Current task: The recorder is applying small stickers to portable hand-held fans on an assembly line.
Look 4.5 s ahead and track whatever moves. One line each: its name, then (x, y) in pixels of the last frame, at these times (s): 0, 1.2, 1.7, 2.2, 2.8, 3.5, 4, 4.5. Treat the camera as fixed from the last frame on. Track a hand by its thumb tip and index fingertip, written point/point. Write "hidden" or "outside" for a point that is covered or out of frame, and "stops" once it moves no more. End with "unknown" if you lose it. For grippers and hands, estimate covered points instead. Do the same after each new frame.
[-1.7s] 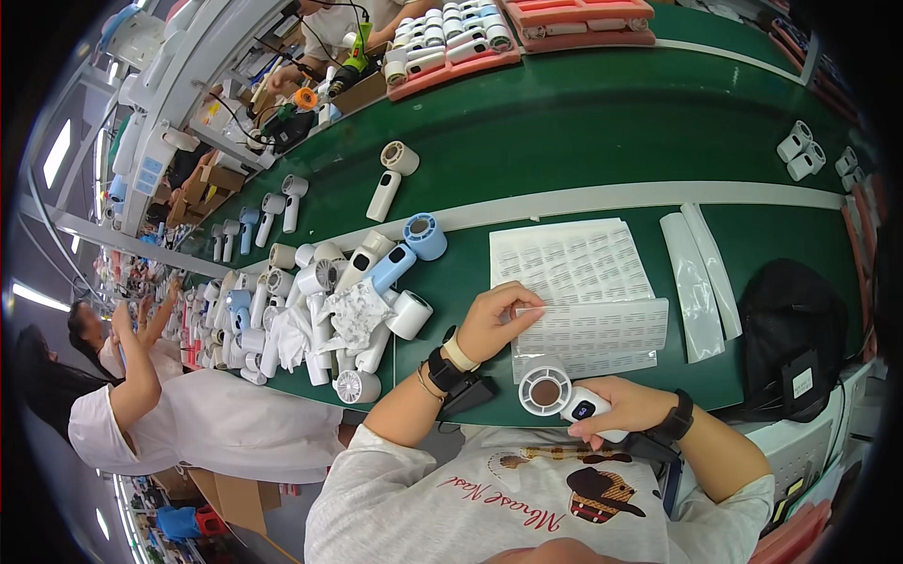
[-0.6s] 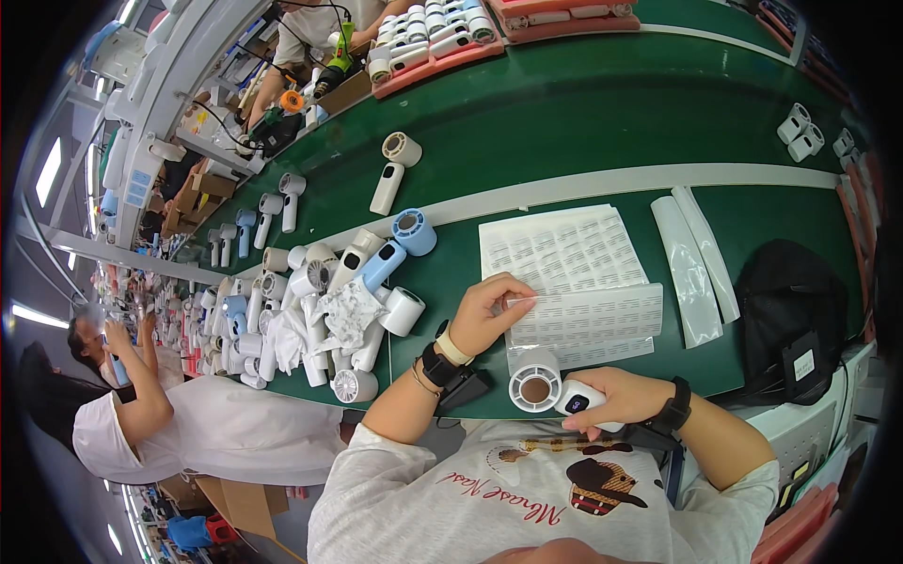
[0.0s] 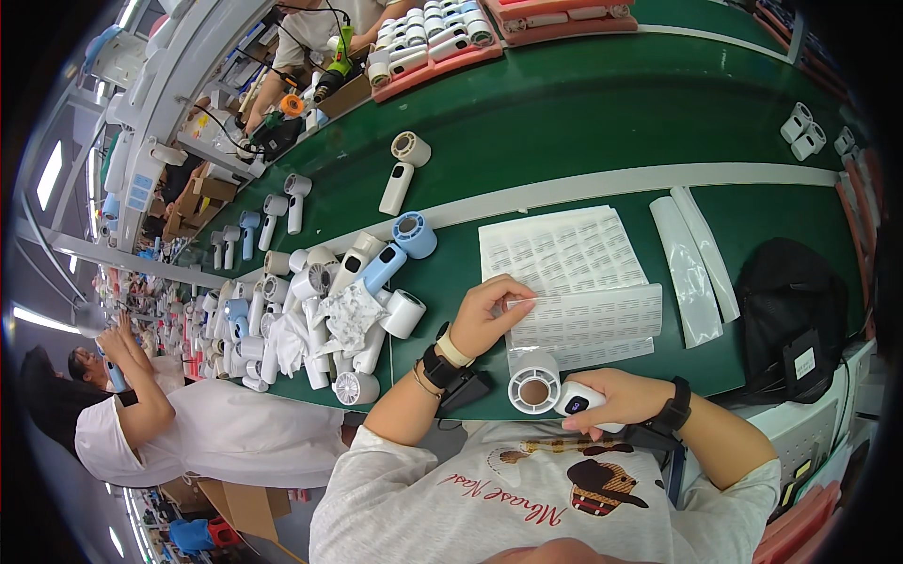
white hand-held fan: (562, 393) (568, 408) (571, 408) (567, 408) (598, 383) (651, 158) (647, 130) (647, 130)
clear sticker sheet: (584, 320) (601, 319) (601, 319) (601, 319) (609, 313) (517, 327) (491, 334) (467, 346)
right hand: (567, 419)/(566, 415) (580, 403)/(553, 421) (585, 405)/(558, 424) (580, 404)/(554, 422) (607, 417)/(597, 424) (687, 143)/(677, 161) (628, 158)/(620, 156) (563, 296)/(566, 285)

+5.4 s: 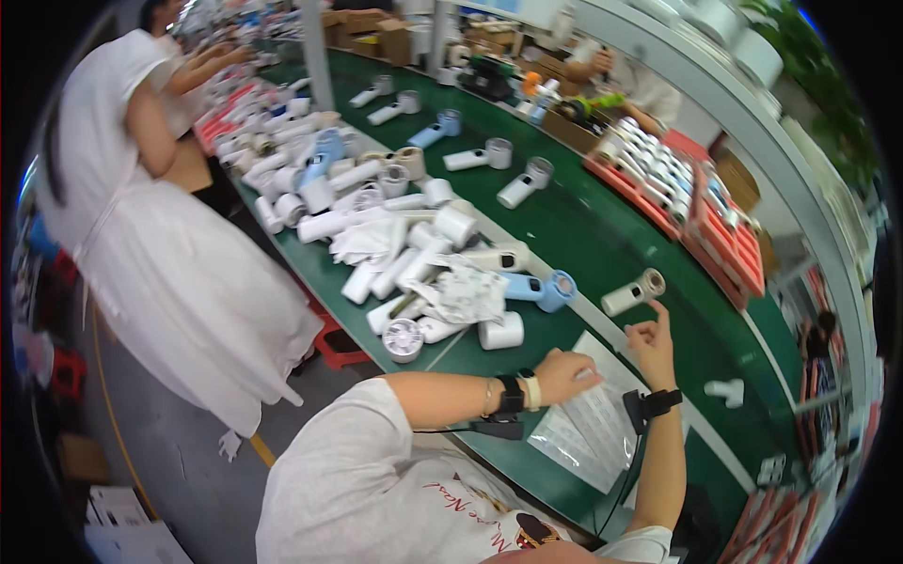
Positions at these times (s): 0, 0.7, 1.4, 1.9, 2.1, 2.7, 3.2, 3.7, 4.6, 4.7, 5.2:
cream hand-held fan: (634, 292) (649, 301) (592, 346) (602, 357) (595, 357) (589, 359) (596, 363) (589, 356) (591, 357) (590, 357) (601, 363)
left hand: (597, 378)/(587, 374) (600, 381)/(593, 377) (585, 362)/(592, 355) (584, 381)/(589, 359) (585, 387)/(596, 363) (579, 336)/(602, 348) (580, 335)/(599, 360) (575, 329)/(597, 353) (575, 331)/(592, 359) (575, 329)/(592, 358) (572, 379)/(597, 359)
right hand: (628, 331)/(649, 303) (644, 326)/(675, 300) (582, 386)/(604, 353) (590, 365)/(605, 367) (583, 369)/(595, 371) (583, 397)/(589, 395) (562, 399)/(566, 399) (594, 388)/(596, 386) (638, 365)/(638, 361) stops

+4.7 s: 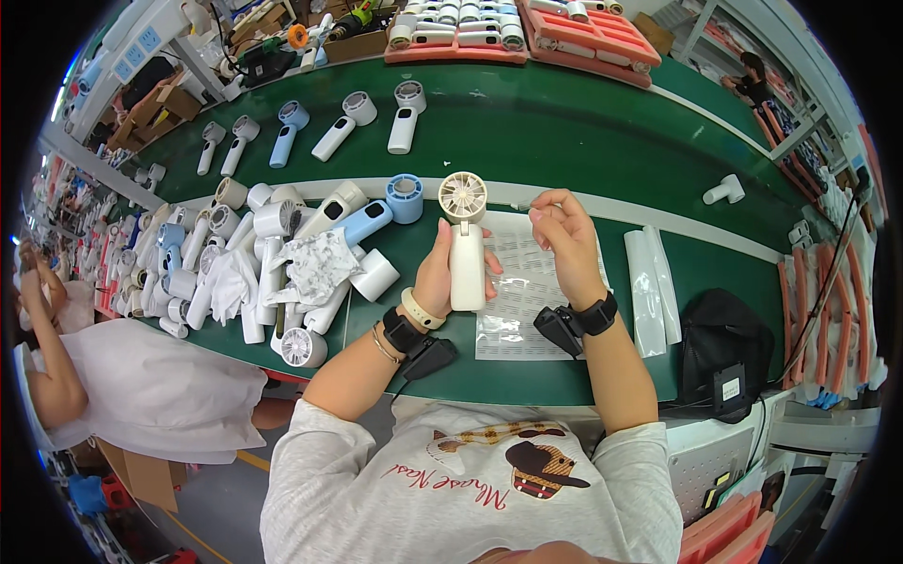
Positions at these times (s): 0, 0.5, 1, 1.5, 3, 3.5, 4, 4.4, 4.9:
cream hand-held fan: (466, 243) (472, 244) (472, 253) (472, 250) (529, 229) (500, 194) (491, 91) (514, 92) (422, 269)
left hand: (445, 222)/(490, 234) (471, 274)/(493, 233) (467, 289)/(499, 243) (464, 281)/(498, 240) (506, 295)/(511, 238) (497, 271)/(492, 211) (525, 252)/(479, 117) (533, 249)/(494, 127) (417, 332)/(406, 286)
right hand: (535, 213)/(533, 208) (532, 214)/(531, 206) (536, 212)/(540, 194) (535, 213)/(543, 189) (547, 214)/(602, 172) (584, 198)/(588, 177) (558, 207)/(562, 187) (557, 201)/(558, 184) (554, 205)/(555, 191)

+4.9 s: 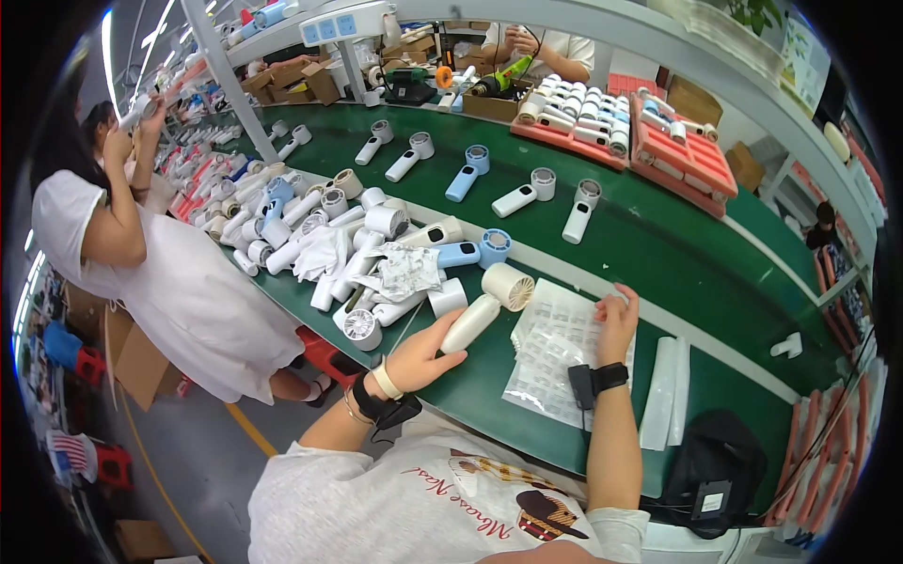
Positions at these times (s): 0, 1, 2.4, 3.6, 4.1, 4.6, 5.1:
cream hand-held fan: (487, 307) (467, 311) stops
white hand-held fan: (581, 210) (593, 214) (554, 289) (513, 250) (526, 258) (530, 257) (629, 271)
left hand: (465, 354)/(471, 314) (577, 234)/(563, 204) (549, 277)/(573, 289) (501, 252)/(542, 249) (513, 259)/(548, 256) (509, 261)/(543, 260) (563, 287)/(579, 255)
right hand: (609, 295)/(613, 284) (579, 289)/(587, 292) (604, 293)/(608, 288) (564, 302)/(567, 301) (540, 314)/(543, 312) (533, 312)/(541, 312) (579, 293)/(576, 297)

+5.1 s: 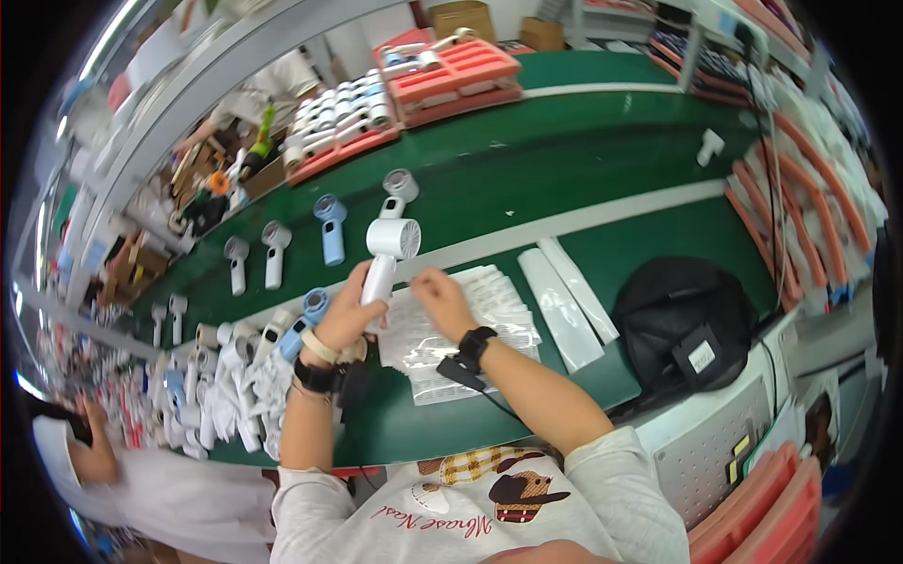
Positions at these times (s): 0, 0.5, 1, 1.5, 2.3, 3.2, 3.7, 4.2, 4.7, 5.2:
clear sticker sheet: (437, 343) (437, 343) (437, 343) (437, 345) (418, 338) (415, 340) (415, 361) stops
white hand-held fan: (385, 264) (474, 182) (440, 191) stops
white hand-held fan: (397, 195) (397, 195) (397, 195) (397, 195) (397, 195) (397, 195) (397, 195) (397, 195) (432, 184) (303, 284)
blue hand-held fan: (332, 228) (332, 228) (332, 228) (332, 228) (332, 228) (332, 228) (332, 228) (424, 175) (416, 183) (393, 208)
left hand: (384, 300)/(384, 258) (435, 221)/(431, 207) (411, 340)/(401, 309) (418, 337)/(409, 310) (398, 324)/(399, 332) (399, 324)/(397, 333) (405, 287)/(383, 266) (463, 189)/(430, 184) (453, 196)/(436, 186) (305, 257)/(347, 212)
right hand: (415, 285)/(418, 289) (391, 307)/(398, 304) (407, 279)/(411, 284) (409, 320)/(409, 307) (403, 308)/(399, 288) (406, 309)/(399, 277) (439, 264)/(431, 247) (485, 236)/(467, 240) (483, 235)/(466, 242) (478, 233)/(458, 234)

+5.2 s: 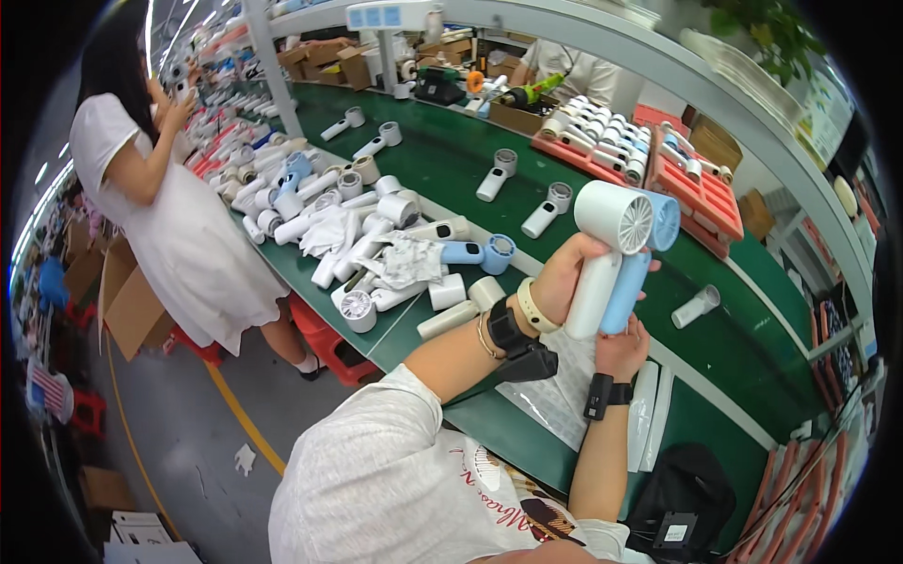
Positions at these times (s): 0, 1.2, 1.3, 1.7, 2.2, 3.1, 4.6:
clear sticker sheet: (557, 381) (557, 381) (557, 381) (557, 381) (557, 381) (557, 381) (591, 359)
white hand-held fan: (604, 257) (591, 156) (596, 156) (606, 164) (607, 166) (612, 227) (683, 322)
blue hand-held fan: (639, 261) (616, 206) (616, 207) (616, 210) (617, 190) (633, 217) (684, 300)
left hand: (608, 239)/(649, 244) (519, 212)/(602, 217) (519, 214)/(605, 213) (510, 216)/(601, 219) (502, 203)/(583, 207) (520, 207)/(582, 214) (571, 335)/(579, 322)
right hand: (643, 324)/(629, 311) (610, 317)/(657, 275) (611, 317)/(657, 276) (601, 312)/(656, 282) (595, 324)/(606, 313) (600, 309)/(622, 352) (605, 347)/(620, 338)

